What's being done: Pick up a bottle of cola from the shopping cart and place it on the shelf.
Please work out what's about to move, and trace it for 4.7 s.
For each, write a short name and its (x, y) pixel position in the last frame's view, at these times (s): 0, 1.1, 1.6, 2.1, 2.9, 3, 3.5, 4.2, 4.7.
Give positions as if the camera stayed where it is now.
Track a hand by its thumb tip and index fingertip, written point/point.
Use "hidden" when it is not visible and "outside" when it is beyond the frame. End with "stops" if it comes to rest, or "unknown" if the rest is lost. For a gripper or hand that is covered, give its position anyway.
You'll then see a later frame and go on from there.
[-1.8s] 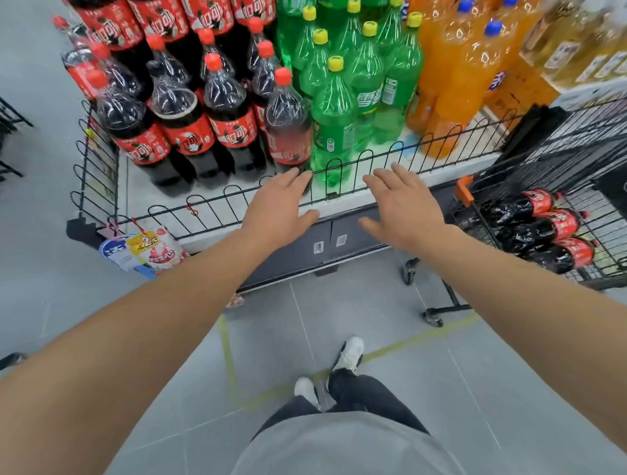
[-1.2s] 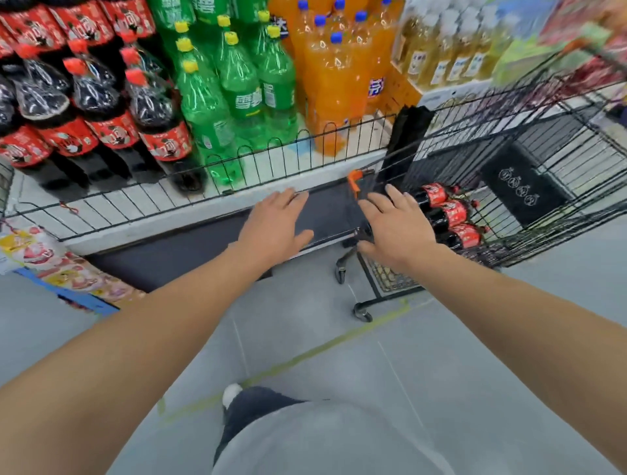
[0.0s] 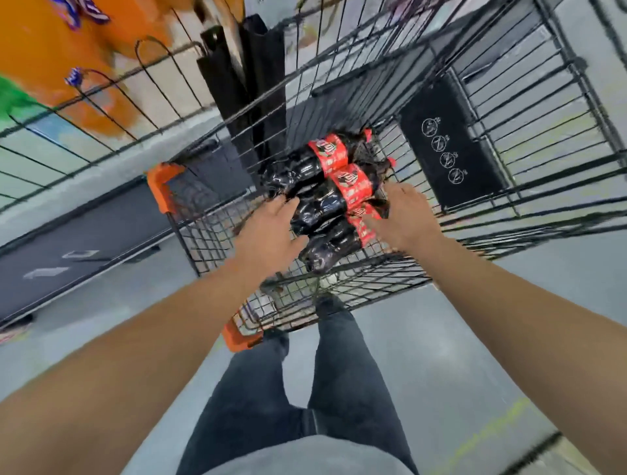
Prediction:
large cola bottle with red cap: (338, 194) (347, 186) (349, 181) (319, 179) outside outside outside outside outside
left hand: (306, 234)/(291, 195) (324, 222)/(304, 190) (325, 221)/(301, 186) (283, 249)/(247, 195) outside outside outside outside outside
right hand: (366, 214)/(388, 187) (354, 155)/(367, 168) (363, 150)/(379, 160) (341, 126)/(374, 127) outside/(38, 310) unknown

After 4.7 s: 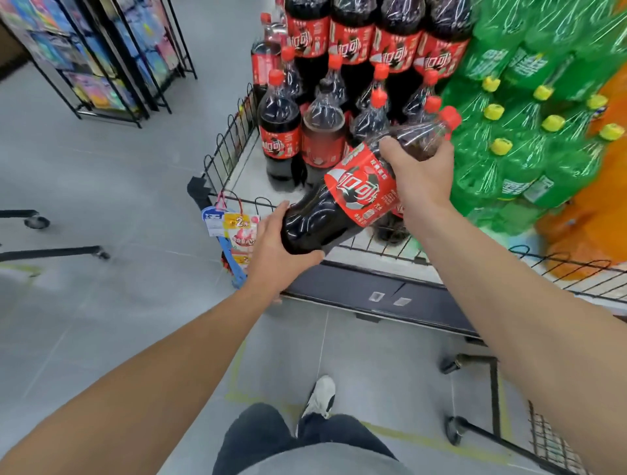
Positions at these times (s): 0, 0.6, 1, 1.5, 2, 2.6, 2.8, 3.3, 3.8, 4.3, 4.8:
large cola bottle with red cap: (361, 186) (377, 135) (374, 161) (363, 180) (341, 170) (359, 175) (366, 175) (365, 176) (363, 175) (363, 182) (363, 182)
left hand: (321, 254)/(288, 200) (342, 195)/(328, 153) (331, 213)/(334, 177) (325, 219)/(337, 195) (319, 213)/(328, 179) (345, 216)/(344, 184) (355, 214)/(350, 184) (354, 217)/(349, 181) (352, 213)/(345, 183) (333, 238)/(331, 212) (334, 346)/(338, 293)
right hand: (380, 138)/(414, 133) (380, 91)/(428, 82) (365, 129)/(411, 124) (349, 157)/(388, 152) (325, 163)/(352, 134) (355, 174)/(375, 140) (365, 175)/(383, 141) (366, 174)/(382, 140) (364, 172)/(380, 137) (362, 239)/(377, 208) (386, 367)/(408, 316)

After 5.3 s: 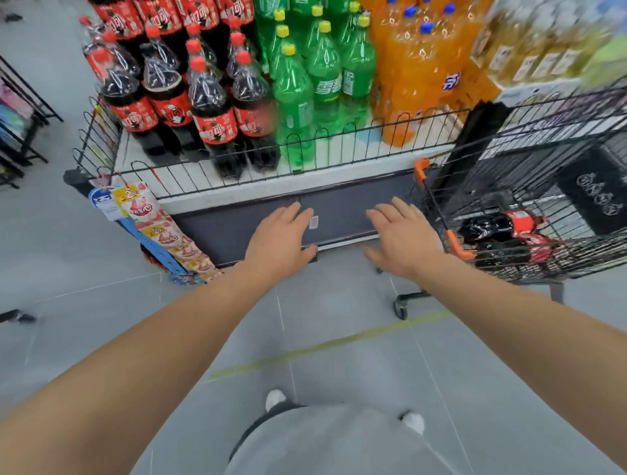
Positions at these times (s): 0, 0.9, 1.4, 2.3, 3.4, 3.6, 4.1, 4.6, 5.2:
large cola bottle with red cap: (502, 226) (502, 226) (502, 226) (505, 224) (501, 220) (507, 210) (530, 158) (507, 140) (369, 204)
left hand: (313, 244)/(307, 206) (512, 194)/(507, 168) (511, 204)/(501, 191) (495, 228)/(471, 222) (492, 232)/(472, 219) (494, 226)/(471, 207) (500, 184)/(476, 157) (471, 190)/(441, 149) (349, 277)/(293, 237)
right hand: (364, 245)/(369, 206) (558, 195)/(571, 177) (557, 202)/(569, 201) (514, 199)/(524, 219) (509, 198)/(514, 214) (520, 190)/(525, 200) (562, 125)/(568, 147) (543, 98)/(553, 108) (386, 152)/(404, 141)

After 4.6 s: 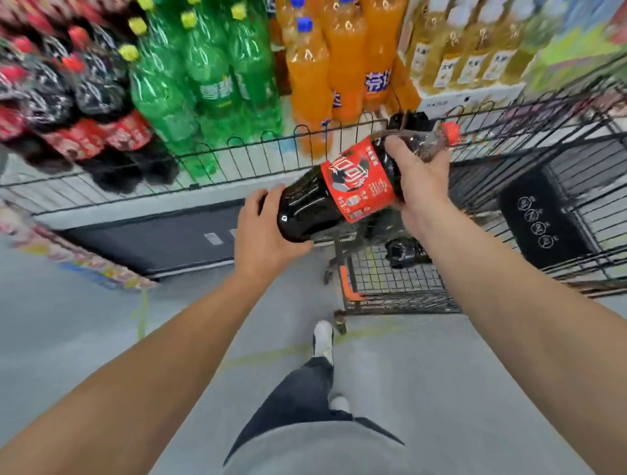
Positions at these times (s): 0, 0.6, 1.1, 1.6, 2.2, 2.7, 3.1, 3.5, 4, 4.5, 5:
large cola bottle with red cap: (355, 184) (113, 285) outside outside outside outside outside outside outside (4, 127) (4, 128)
left hand: (312, 243)/(283, 190) (101, 371)/(21, 324) outside outside outside outside/(2, 137) (1, 171)/(12, 143) outside outside outside outside
right hand: (384, 137)/(421, 142) (90, 235)/(152, 207) outside outside outside outside outside outside outside outside outside

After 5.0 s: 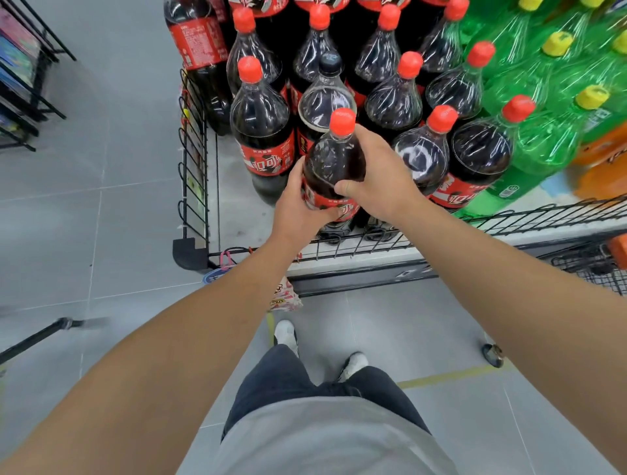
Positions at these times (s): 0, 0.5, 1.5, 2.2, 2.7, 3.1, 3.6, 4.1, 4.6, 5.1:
large cola bottle with red cap: (332, 174) (335, 193) stops
left hand: (350, 210)/(311, 160) (333, 270)/(307, 227) outside/(565, 443) outside outside outside outside outside outside outside
right hand: (336, 188)/(346, 128) (382, 259)/(385, 207) outside outside outside outside outside outside outside outside

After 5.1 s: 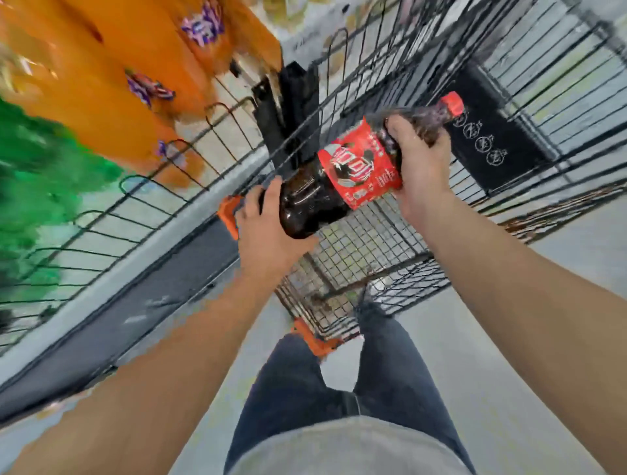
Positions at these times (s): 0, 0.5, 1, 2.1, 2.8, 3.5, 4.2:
large cola bottle with red cap: (355, 168) (262, 254) outside outside outside outside outside
left hand: (317, 237)/(277, 182) (237, 343)/(153, 281) outside outside outside outside outside
right hand: (381, 123)/(406, 122) (256, 209)/(323, 152) outside/(125, 424) outside outside outside outside

